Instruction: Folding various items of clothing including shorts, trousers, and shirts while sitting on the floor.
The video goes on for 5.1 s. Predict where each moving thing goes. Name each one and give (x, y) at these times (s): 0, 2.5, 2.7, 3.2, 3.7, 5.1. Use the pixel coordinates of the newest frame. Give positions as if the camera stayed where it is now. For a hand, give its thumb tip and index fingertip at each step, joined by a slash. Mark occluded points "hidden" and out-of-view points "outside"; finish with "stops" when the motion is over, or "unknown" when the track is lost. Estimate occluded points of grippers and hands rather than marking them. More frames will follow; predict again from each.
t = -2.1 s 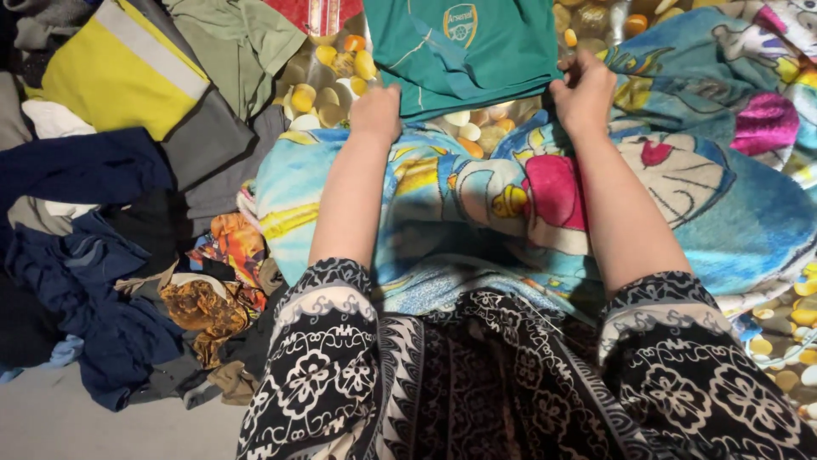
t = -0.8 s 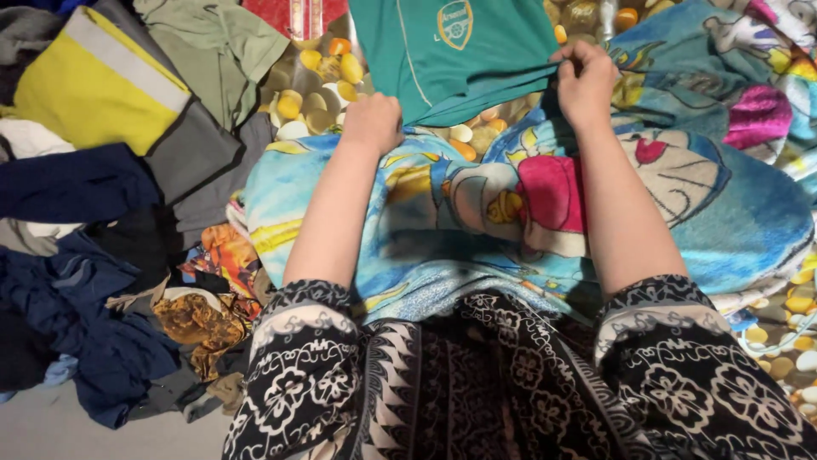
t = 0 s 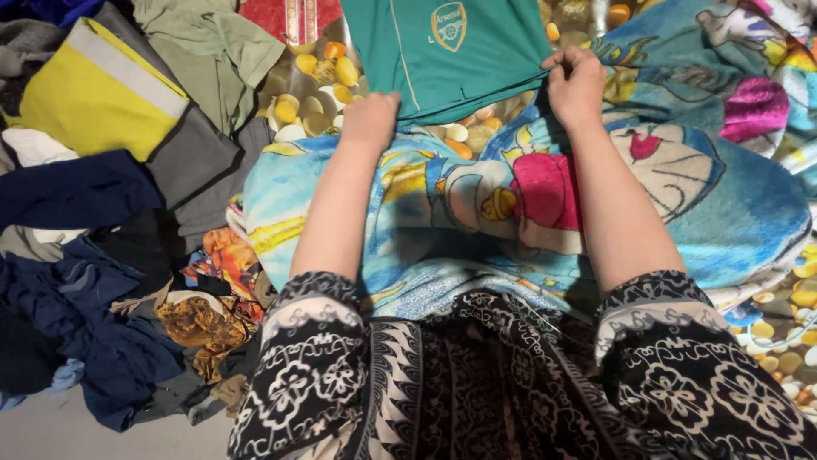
green Arsenal shorts: (447, 49) outside outside (445, 15) outside outside
left hand: (386, 112)/(390, 105) outside (313, 82)/(320, 66) (353, 133)/(355, 105) outside (529, 64)/(520, 28)
right hand: (559, 68)/(551, 65) outside (579, 14)/outside (628, 26)/(601, 67) outside unknown

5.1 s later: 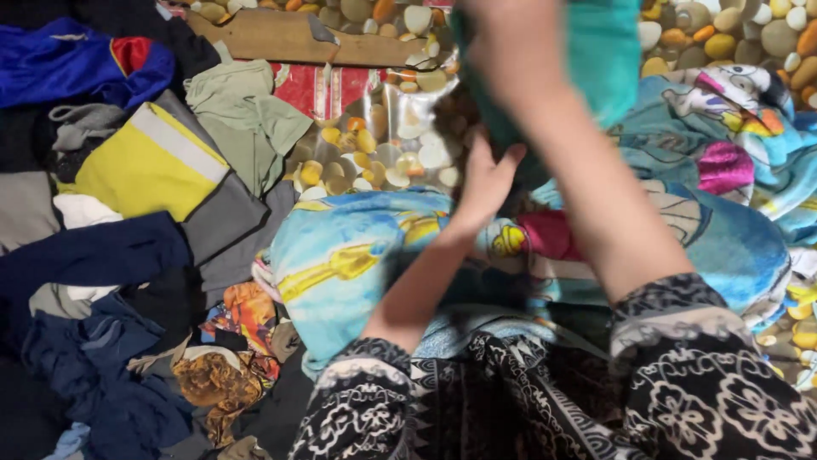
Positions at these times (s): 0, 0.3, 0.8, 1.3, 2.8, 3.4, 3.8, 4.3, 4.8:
green Arsenal shorts: (585, 64) (491, 88) (477, 90) (488, 86) hidden outside stops
left hand: (517, 147)/(507, 120) (504, 208)/(505, 193) (419, 150)/(400, 140) (414, 152)/(405, 154) unknown

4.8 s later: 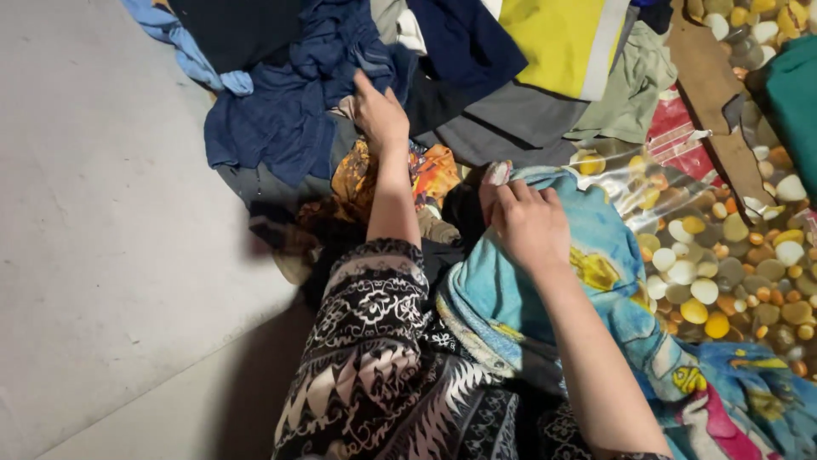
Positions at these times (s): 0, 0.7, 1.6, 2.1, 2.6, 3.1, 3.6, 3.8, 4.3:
navy blue collared shirt: (304, 102) (606, 183) (738, 300) outside outside (772, 327) (689, 268) (683, 264) (664, 297)
left hand: (391, 89)/(359, 71) (775, 357)/(816, 324) (699, 265)/(705, 252) outside outside (749, 192)/(801, 155) (624, 183)/(605, 154) (630, 184)/(610, 144) (612, 223)/(601, 193)
right hand: (498, 209)/(503, 203) (717, 213)/(703, 190) (717, 334)/(781, 332) outside outside outside (721, 415)/(764, 393) (735, 410)/(747, 404) outside

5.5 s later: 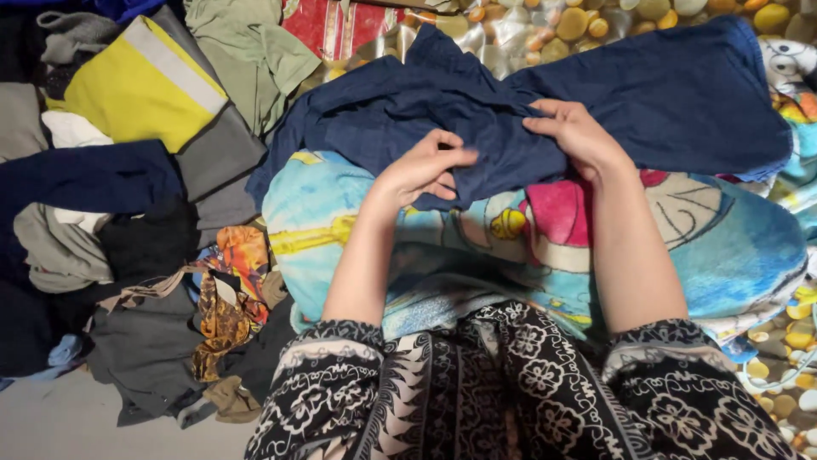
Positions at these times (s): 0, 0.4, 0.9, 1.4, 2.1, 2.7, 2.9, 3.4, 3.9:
navy blue collared shirt: (511, 121) (509, 122) (507, 133) (525, 128) (540, 125) (542, 129) (546, 126) (546, 130) (556, 131)
left hand: (469, 151)/(458, 149) (371, 92)/(376, 84) (387, 73)/(386, 63) (424, 65)/(398, 57) (463, 123)/(448, 134) (427, 97)/(433, 98) (402, 49)/(402, 56) (441, 81)/(425, 91) outside
right hand: (522, 123)/(512, 119) (545, 151)/(537, 155) (526, 163)/(549, 100) (540, 190)/(527, 160) (518, 146)/(519, 97) (502, 198)/(474, 183) (498, 208)/(475, 198) (494, 225)/(477, 220) (483, 230)/(482, 221)

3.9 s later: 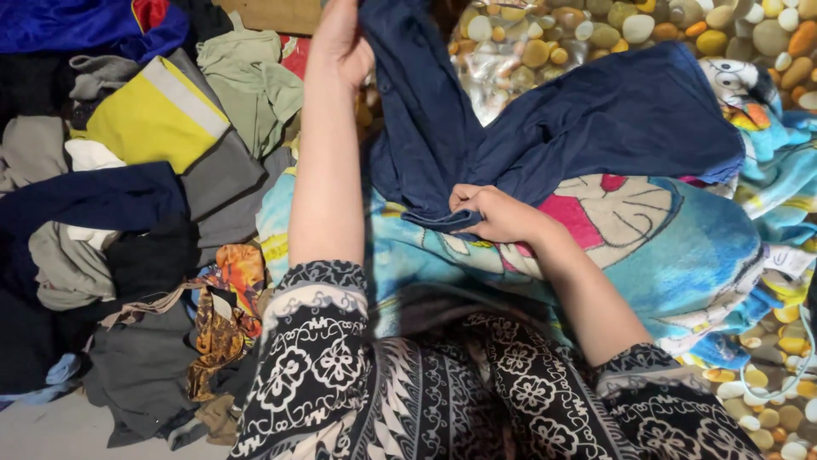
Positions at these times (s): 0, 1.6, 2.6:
navy blue collared shirt: (517, 141) (485, 137) (543, 106)
left hand: outside outside (507, 150)/(493, 87)
right hand: (458, 233)/(457, 224) (489, 221)/(460, 195) (521, 111)/(555, 89)

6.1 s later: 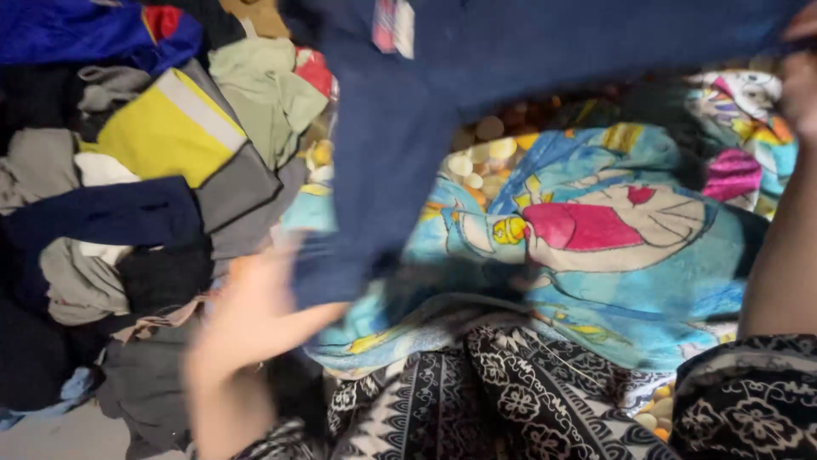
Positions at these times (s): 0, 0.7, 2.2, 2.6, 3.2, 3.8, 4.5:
navy blue collared shirt: (460, 64) (491, 108) (506, 98) (466, 98) (497, 96) (518, 103) (539, 91)
left hand: (341, 309)/(329, 245) (375, 123)/(347, 92) (372, 128)/(360, 115) (340, 145)/(338, 113) (364, 134)/(351, 121) (352, 117)/(337, 118) (383, 98)/(372, 78)
right hand: (791, 102)/(779, 95) (593, 91)/(623, 45) unknown

